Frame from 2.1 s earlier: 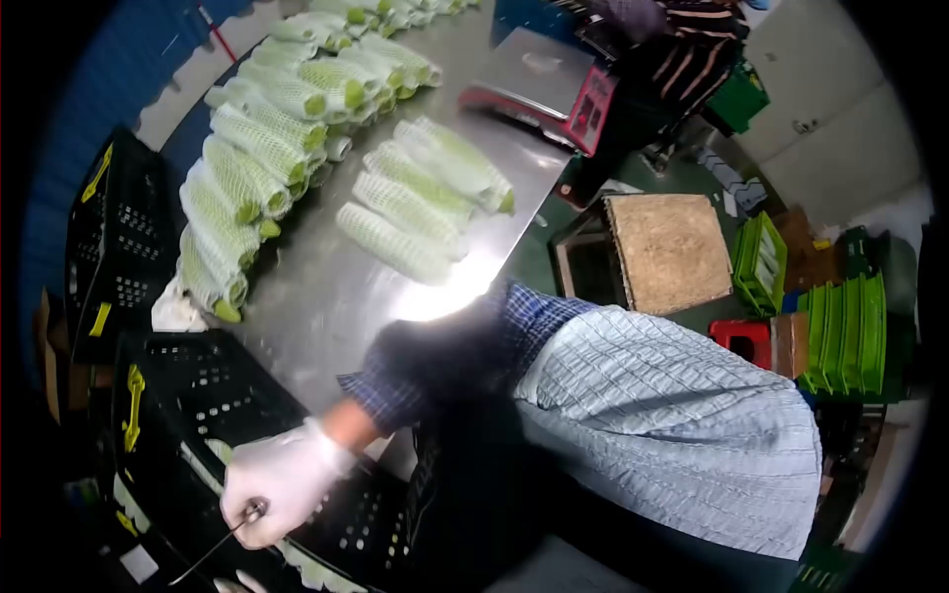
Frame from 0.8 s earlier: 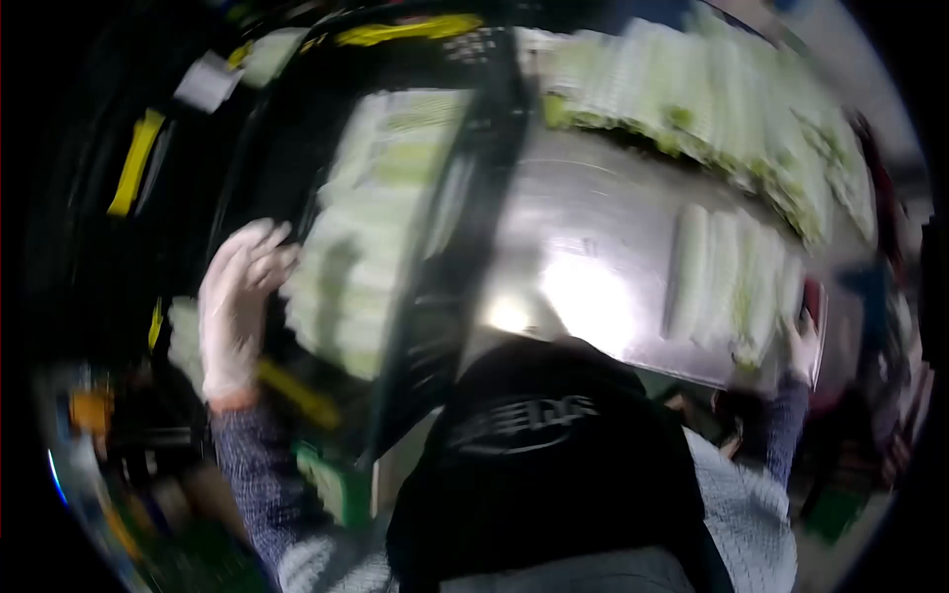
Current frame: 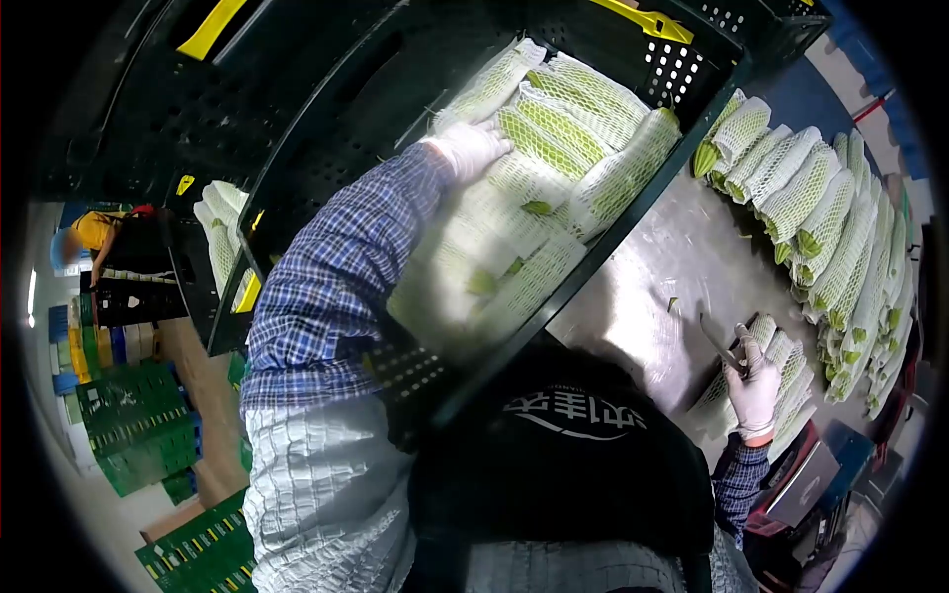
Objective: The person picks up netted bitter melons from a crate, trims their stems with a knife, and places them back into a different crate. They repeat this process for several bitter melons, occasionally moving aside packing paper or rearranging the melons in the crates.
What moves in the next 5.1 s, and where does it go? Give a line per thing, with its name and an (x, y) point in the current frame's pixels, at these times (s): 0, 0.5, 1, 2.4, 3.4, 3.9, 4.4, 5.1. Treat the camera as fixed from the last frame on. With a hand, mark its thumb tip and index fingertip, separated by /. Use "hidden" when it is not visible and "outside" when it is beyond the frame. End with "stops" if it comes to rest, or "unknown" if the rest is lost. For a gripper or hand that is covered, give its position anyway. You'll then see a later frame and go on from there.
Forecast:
curved knife: (718, 341) (725, 347) (753, 247) (323, 414) (312, 318) (361, 416) (865, 262) (425, 278)
netted bitter melon: (507, 175) (505, 165) (292, 90) (342, 142) (394, 139) (418, 203) (407, 113) (382, 184)
left hand: (470, 167)/(510, 143) (470, 167)/(490, 136) (302, 240)/(377, 91) (335, 266)/(381, 149) (437, 247)/(402, 142) (396, 217)/(368, 157) (426, 216)/(364, 131) (330, 165)/(409, 128)
right hand: (731, 367)/(741, 327) (728, 362)/(738, 325) (727, 253)/(732, 199) (376, 341)/(309, 294) (380, 283)/(369, 174) (431, 344)/(349, 304) (727, 204)/(734, 136) (530, 225)/(495, 155)

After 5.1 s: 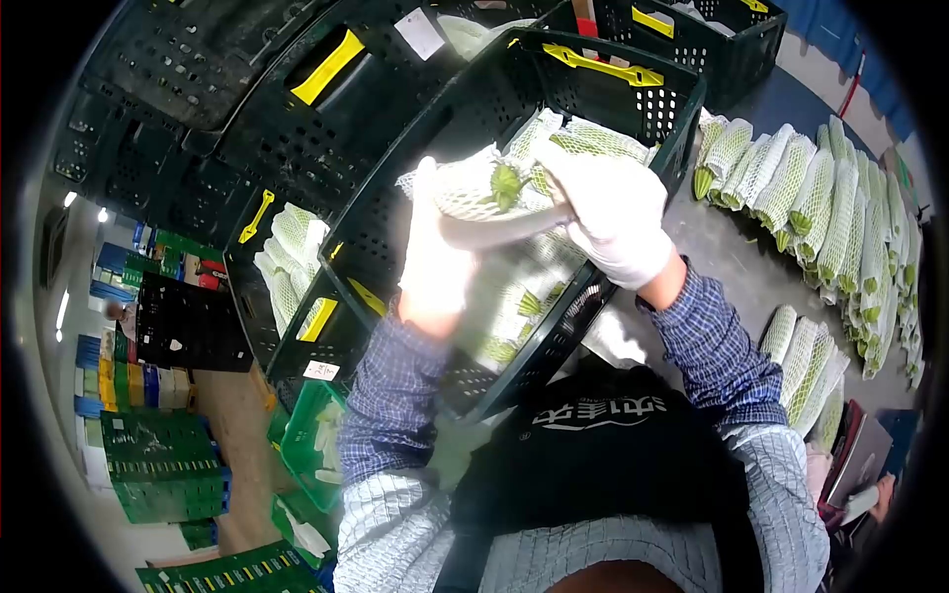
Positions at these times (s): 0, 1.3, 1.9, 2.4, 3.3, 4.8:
curved knife: (501, 230) (662, 181) (794, 326) (817, 366) (739, 309) (776, 194)
netted bitter melon: (467, 185) (667, 228) (839, 409) (823, 350) hidden hidden
netted bitter melon: (532, 138) (532, 138) (532, 138) (532, 138) (540, 127) (517, 38)
left hand: (433, 172)/(480, 154) (466, 182)/(521, 158) (512, 181)/(515, 174) (525, 226)/(522, 207) (529, 174)/(509, 157) (511, 112)/(513, 86)
right hand: (563, 198)/(538, 145) (666, 305)/(642, 213) (817, 431)/(834, 416) (814, 368)/(826, 338) (745, 319)/(746, 301) (766, 191)/(759, 165)

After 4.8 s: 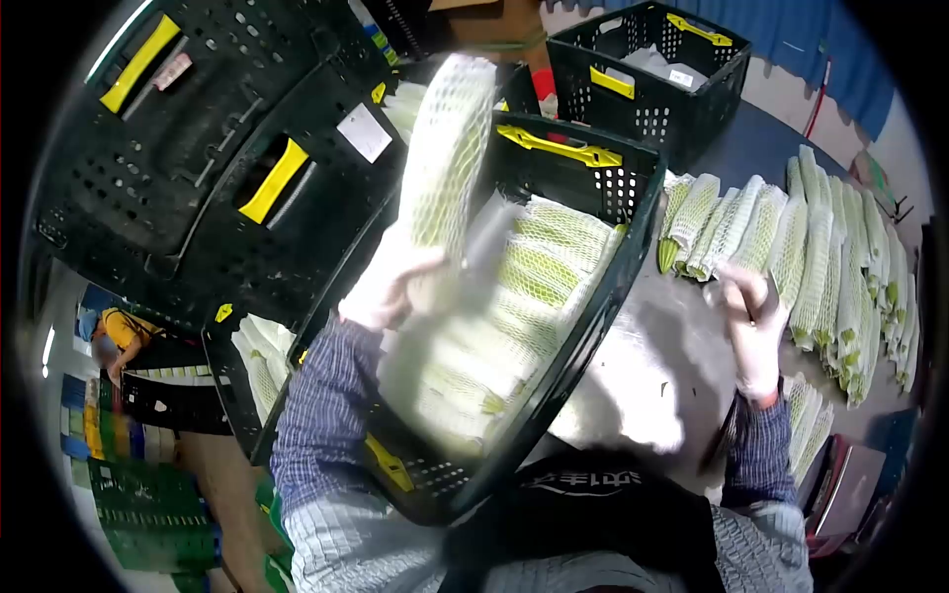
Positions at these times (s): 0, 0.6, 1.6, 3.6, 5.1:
curved knife: (737, 296) (456, 422) (429, 490) (618, 365) (699, 406)
netted bitter melon: (443, 175) (401, 318) (491, 342) (549, 379) (793, 416)
left hand: (446, 253)/(453, 209) (402, 403)/(442, 327) (450, 367)/(421, 333) (405, 370)/(478, 345) (477, 323)/(477, 296)
right hand: (726, 293)/(719, 267) (483, 369)/(470, 314) (456, 446)/(429, 402) (578, 464)/(547, 438) (699, 423)/(694, 405)

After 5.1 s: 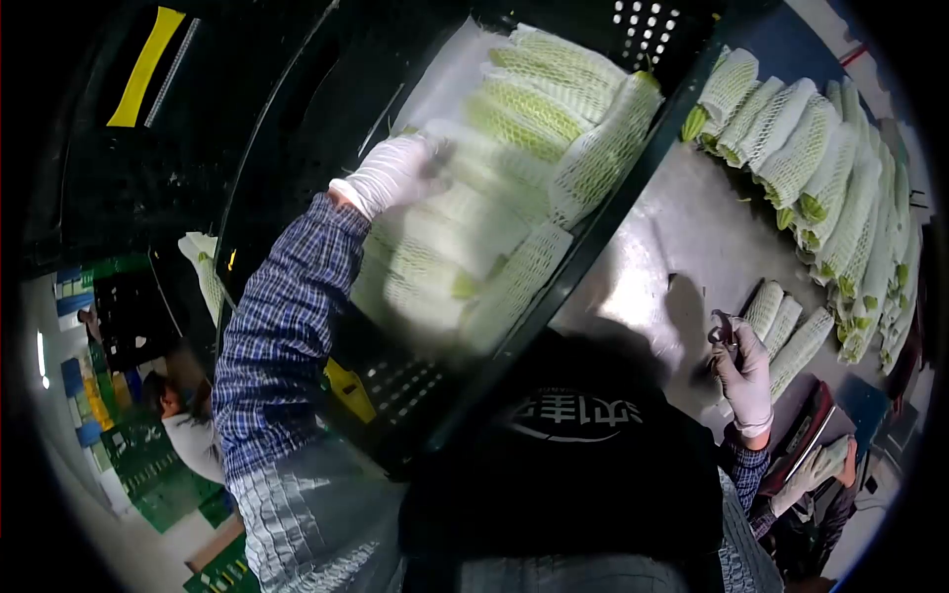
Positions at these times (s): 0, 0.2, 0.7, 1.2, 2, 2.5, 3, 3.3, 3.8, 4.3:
curved knife: (722, 329) (714, 315) (721, 309) (793, 213) (382, 470) (399, 484) (396, 433) (396, 431) (423, 465) (567, 418)
netted bitter melon: hidden (387, 167) (391, 157) (368, 134) (276, 260) (364, 274) (396, 261) (398, 262) (372, 238) (362, 239)
left hand: (444, 184)/(443, 147) (428, 206)/(452, 167) (417, 208)/(445, 166) (374, 240)/(356, 146) (350, 384)/(365, 206) (325, 308)/(339, 162) (317, 251)/(261, 189) (325, 258)/(254, 194) (342, 239)/(263, 167) (366, 241)/(276, 182)
right hand: (718, 349)/(716, 325) (714, 332)/(710, 305) (717, 341)/(714, 312) (748, 252)/(746, 213) (442, 427)/(345, 407) (456, 425)/(348, 417) (443, 370)/(367, 370) (443, 368)/(373, 367) (483, 397)/(420, 388) (607, 339)/(596, 336)

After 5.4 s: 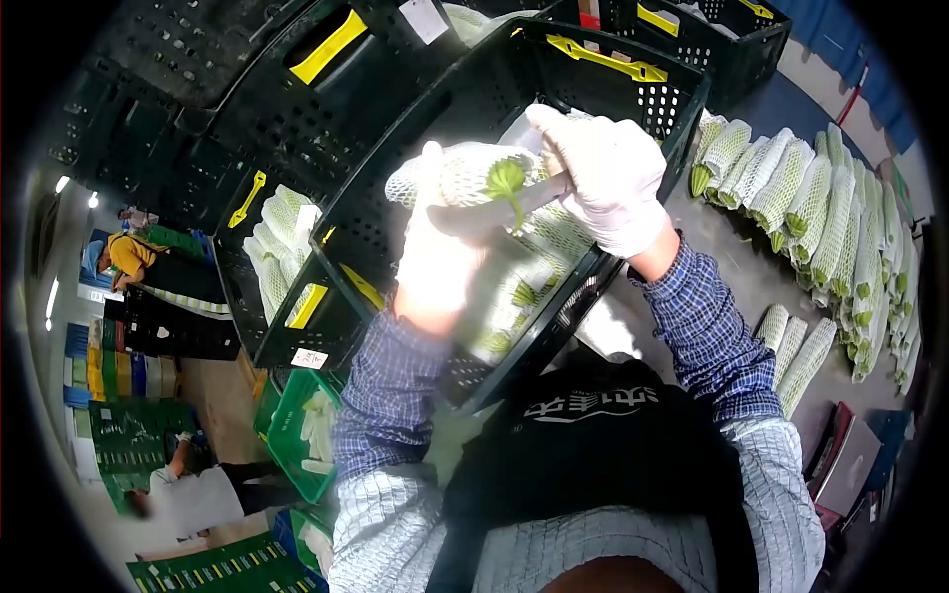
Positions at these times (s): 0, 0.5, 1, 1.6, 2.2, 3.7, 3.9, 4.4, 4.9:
curved knife: (500, 211) (556, 190) (614, 152) (561, 241) (599, 127) hidden (762, 322) (799, 362) (805, 359)
netted bitter melon: (463, 175) (474, 107) (475, 195) (481, 214) (507, 230) (810, 401) (810, 412) stops
left hand: (447, 173)/(502, 156) (487, 153)/(507, 119) (431, 147)/(458, 128) (448, 147)/(484, 136) (465, 165)/(489, 141) (481, 141)/(499, 136) (473, 149)/(495, 139) (473, 139)/(497, 142) (490, 254)/(510, 223)
right hand: (555, 151)/(535, 108) (535, 212)/(545, 124) (557, 239)/(529, 166) (530, 286)/(502, 232) (579, 152)/(556, 134) (801, 371)/(817, 369) (741, 337)/(749, 324) (770, 373)/(778, 365) (781, 377)/(787, 363)

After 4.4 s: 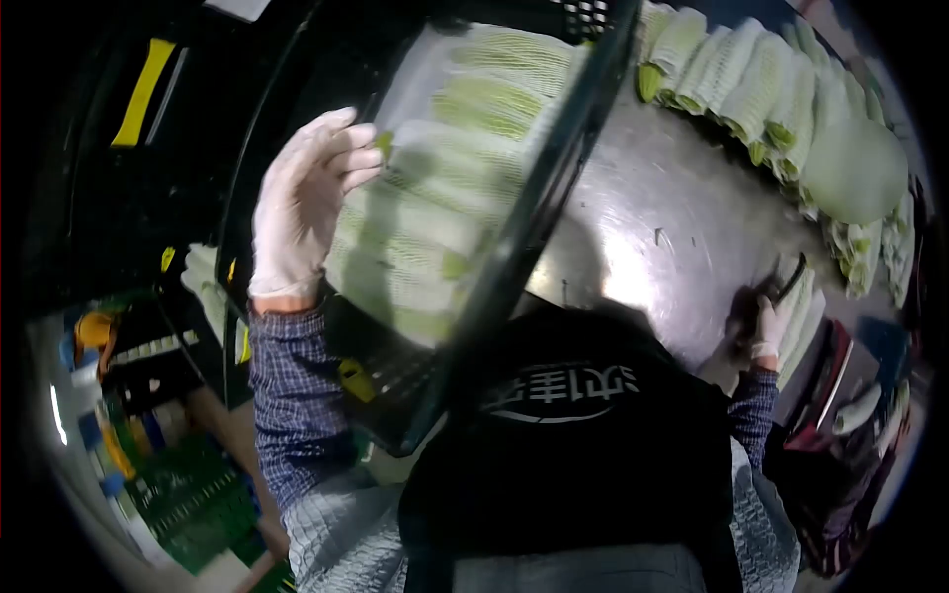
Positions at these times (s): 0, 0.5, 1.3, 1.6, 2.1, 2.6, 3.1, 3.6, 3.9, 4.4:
curved knife: (790, 282) (796, 275) (764, 250) (753, 151) (380, 395) (371, 392) (332, 492) (381, 400) (377, 375) (488, 161)
netted bitter melon: hidden (426, 224) (398, 218) (318, 120) (279, 212) (341, 178) (183, 305) (274, 180) (339, 182) (247, 202)
left hand: (310, 131)/(353, 114) (406, 232)/(420, 187) (386, 243)/(387, 181) (380, 191)/(339, 108) (483, 313)/(446, 161) (395, 273)/(354, 140) (168, 354)/(212, 172) (358, 257)/(293, 143) (355, 188)/(265, 142) (168, 209)/(205, 157)
right hand: (760, 294)/(767, 284) (771, 294)/(775, 278) (749, 264)/(754, 238) (707, 151)/(698, 89) (379, 283)/(275, 159) (413, 338)/(339, 284) (330, 402)/(270, 383) (415, 303)/(348, 268) (413, 303)/(395, 269) (532, 108)/(491, 18)

